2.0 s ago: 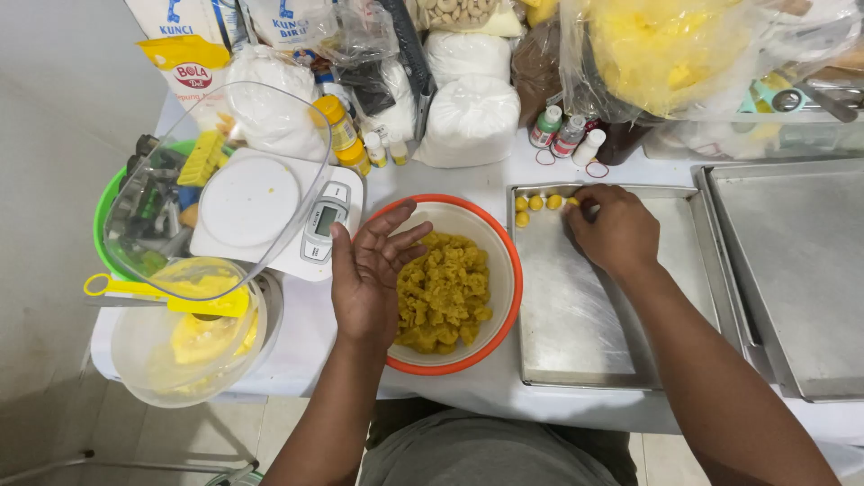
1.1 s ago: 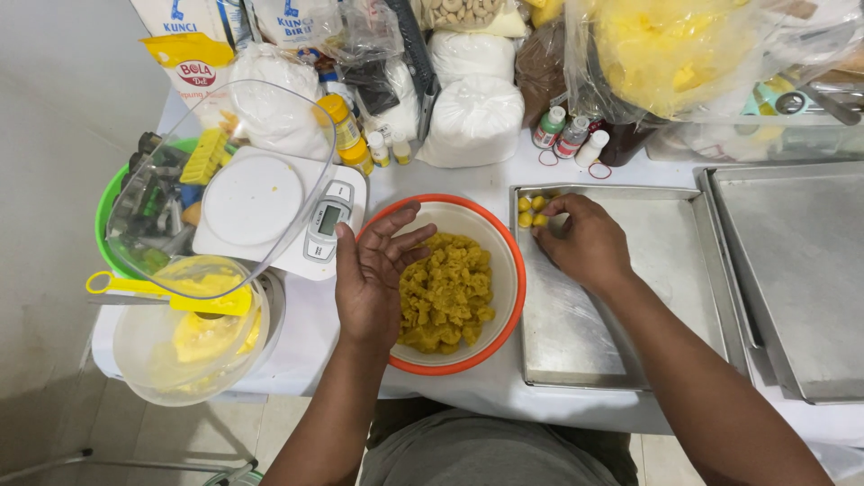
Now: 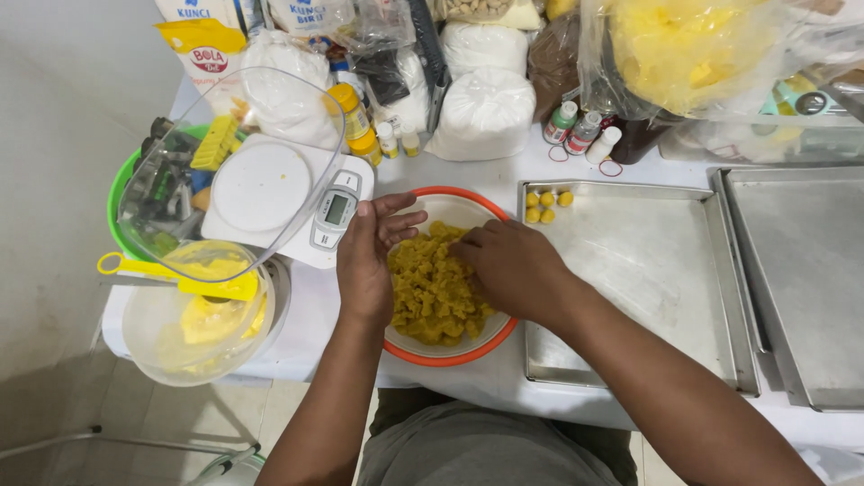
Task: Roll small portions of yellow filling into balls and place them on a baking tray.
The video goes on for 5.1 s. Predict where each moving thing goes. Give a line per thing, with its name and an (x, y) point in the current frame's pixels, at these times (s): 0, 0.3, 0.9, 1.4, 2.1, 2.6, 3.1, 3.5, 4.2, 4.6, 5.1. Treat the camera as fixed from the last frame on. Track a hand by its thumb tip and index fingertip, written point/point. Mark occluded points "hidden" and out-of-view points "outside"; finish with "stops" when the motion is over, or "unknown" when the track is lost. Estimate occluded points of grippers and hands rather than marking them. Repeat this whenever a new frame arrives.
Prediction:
small yellow filling ball: hidden hidden (446, 239) (392, 252) hidden hidden hidden hidden hidden hidden (400, 238)
left hand: (362, 203)/(406, 196) (368, 204)/(407, 195) (402, 205)/(447, 193) (324, 205)/(387, 175) (361, 208)/(424, 181) (348, 212)/(424, 179) (313, 218)/(383, 167) (306, 221)/(383, 168) (323, 199)/(412, 160) (327, 187)/(417, 152) (306, 197)/(394, 148)
right hand: (473, 274)/(461, 252) (478, 274)/(475, 256) (447, 243)/(434, 213) (393, 304)/(384, 242) (393, 297)/(380, 225) (400, 291)/(385, 226) (404, 311)/(374, 261) (395, 291)/(379, 239) (399, 279)/(369, 241) (399, 276)/(381, 241) (412, 262)/(398, 227)

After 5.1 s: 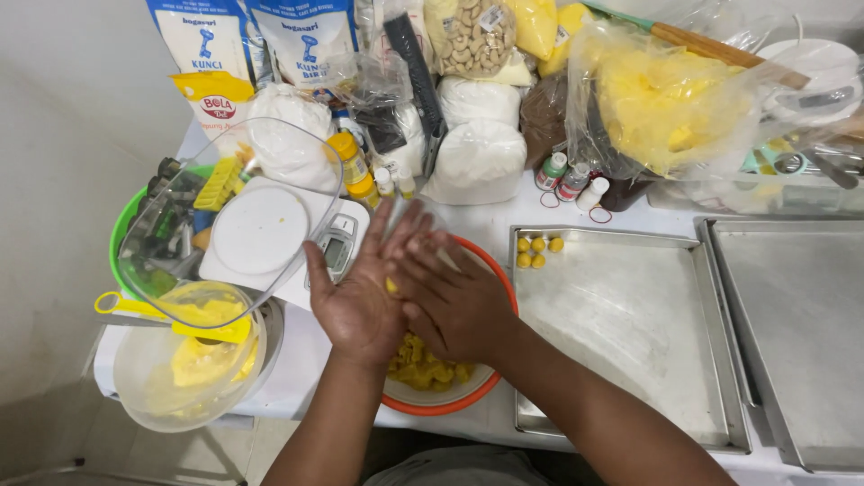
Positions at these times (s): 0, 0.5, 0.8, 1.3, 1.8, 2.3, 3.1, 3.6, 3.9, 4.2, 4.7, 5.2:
left hand: (301, 244)/(389, 196) (297, 244)/(369, 195) (300, 244)/(378, 194) (279, 252)/(345, 191) (310, 240)/(385, 195) (309, 244)/(411, 199) (314, 241)/(378, 194) (324, 250)/(371, 193) (326, 251)/(380, 194) (332, 253)/(381, 195) (328, 254)/(382, 200) (317, 243)/(413, 197)
right hand: (402, 310)/(390, 275) (402, 363)/(371, 334) (405, 318)/(380, 277) (402, 351)/(372, 320) (390, 372)/(353, 333) (396, 318)/(377, 270) (391, 330)/(372, 281) (399, 321)/(388, 280) (390, 326)/(378, 289) (387, 375)/(355, 339) (385, 348)/(360, 300) (384, 336)/(366, 281)

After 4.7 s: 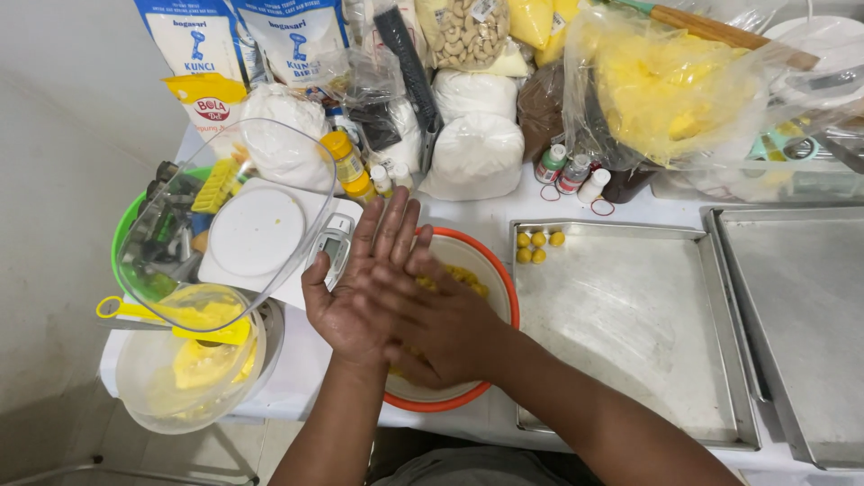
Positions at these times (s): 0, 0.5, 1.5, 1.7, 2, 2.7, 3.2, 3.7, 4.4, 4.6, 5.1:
small yellow filling ball: hidden hidden (378, 294) (380, 293) (383, 291) (390, 287) (376, 282) (400, 285) (565, 254) (561, 254) (554, 257)
left hand: (323, 255)/(377, 200) (312, 245)/(408, 195) (282, 248)/(352, 196) (299, 242)/(379, 195) (289, 242)/(357, 193) (292, 246)/(371, 195) (277, 251)/(353, 191) (303, 244)/(390, 192) (300, 253)/(385, 204) stops
right hand: (384, 349)/(358, 301) (383, 336)/(363, 281) (402, 333)/(380, 295) (389, 367)/(355, 320) (392, 353)/(365, 316) (412, 305)/(393, 278) (394, 321)/(379, 269) (402, 289)/(400, 273) (565, 266)/(567, 248) (564, 266)/(564, 245) (556, 264)/(560, 252)

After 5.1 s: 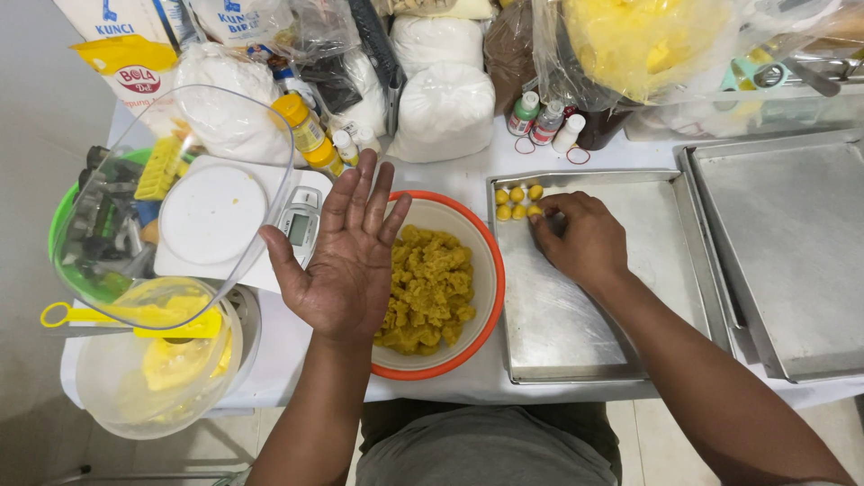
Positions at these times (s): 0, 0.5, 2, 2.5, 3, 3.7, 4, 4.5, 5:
left hand: (265, 234)/(351, 169) (266, 233)/(352, 171) (347, 216)/(375, 197) (351, 218)/(379, 198) (352, 209)/(378, 194) (353, 210)/(375, 199) (362, 211)/(380, 201) (310, 215)/(372, 190) (294, 220)/(371, 193)
right hand: (537, 219)/(540, 207) (540, 223)/(538, 199) (458, 258)/(461, 250) (452, 248)/(451, 235) (407, 264)/(427, 251) (442, 274)/(438, 257) (435, 261)/(431, 243) (376, 282)/(346, 257) (379, 273)/(331, 240)

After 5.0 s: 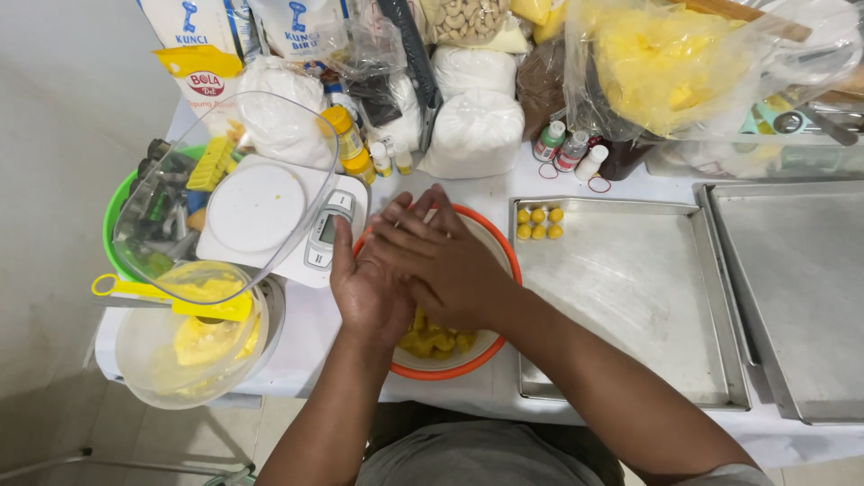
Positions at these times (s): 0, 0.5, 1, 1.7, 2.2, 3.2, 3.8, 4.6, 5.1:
left hand: (334, 218)/(406, 200) (330, 217)/(401, 178) (329, 220)/(401, 174) (326, 216)/(394, 187) (322, 229)/(402, 185) (314, 225)/(388, 175) (297, 228)/(359, 171) (290, 228)/(351, 172) (310, 221)/(381, 175)
right hand: (404, 275)/(364, 240) (405, 301)/(372, 278) (405, 277)/(383, 233) (397, 278)/(380, 250) (407, 275)/(387, 236) (393, 330)/(364, 287) (408, 322)/(376, 292) (408, 335)/(373, 313) (391, 350)/(359, 311)

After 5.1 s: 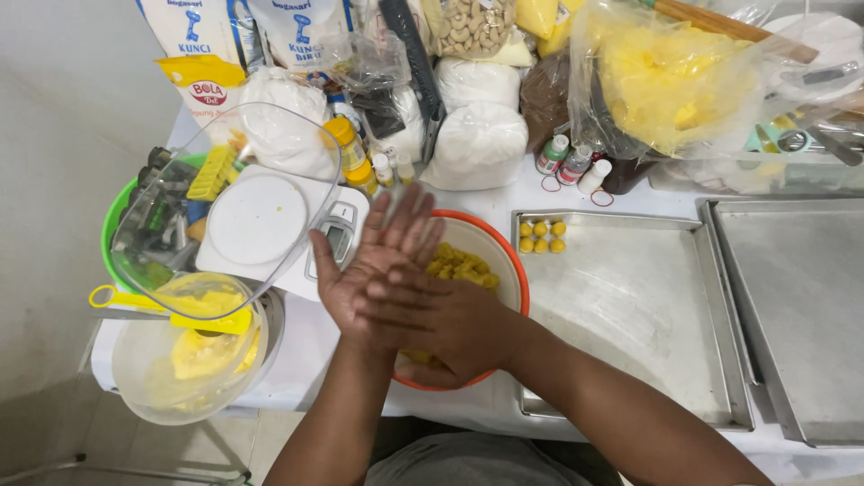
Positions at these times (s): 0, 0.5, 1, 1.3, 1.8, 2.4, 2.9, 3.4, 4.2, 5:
small yellow filling ball: hidden hidden (392, 268) (393, 265) (395, 261) (387, 254) (396, 263) (391, 272) (407, 269) (572, 230)
left hand: (308, 235)/(381, 190) (314, 235)/(398, 196) (290, 240)/(373, 183) (308, 234)/(394, 190) (291, 238)/(370, 179) (271, 247)/(341, 180) (296, 234)/(378, 176) (296, 231)/(374, 176) (308, 233)/(393, 188) (312, 228)/(392, 187)
right hand: (390, 371)/(358, 330) (395, 339)/(378, 293) (408, 307)/(392, 261) (395, 336)/(374, 294) (408, 295)/(393, 250) (401, 296)/(391, 243) (412, 298)/(394, 251) (421, 306)/(394, 265) (402, 279)/(405, 254) (577, 239)/(573, 222)

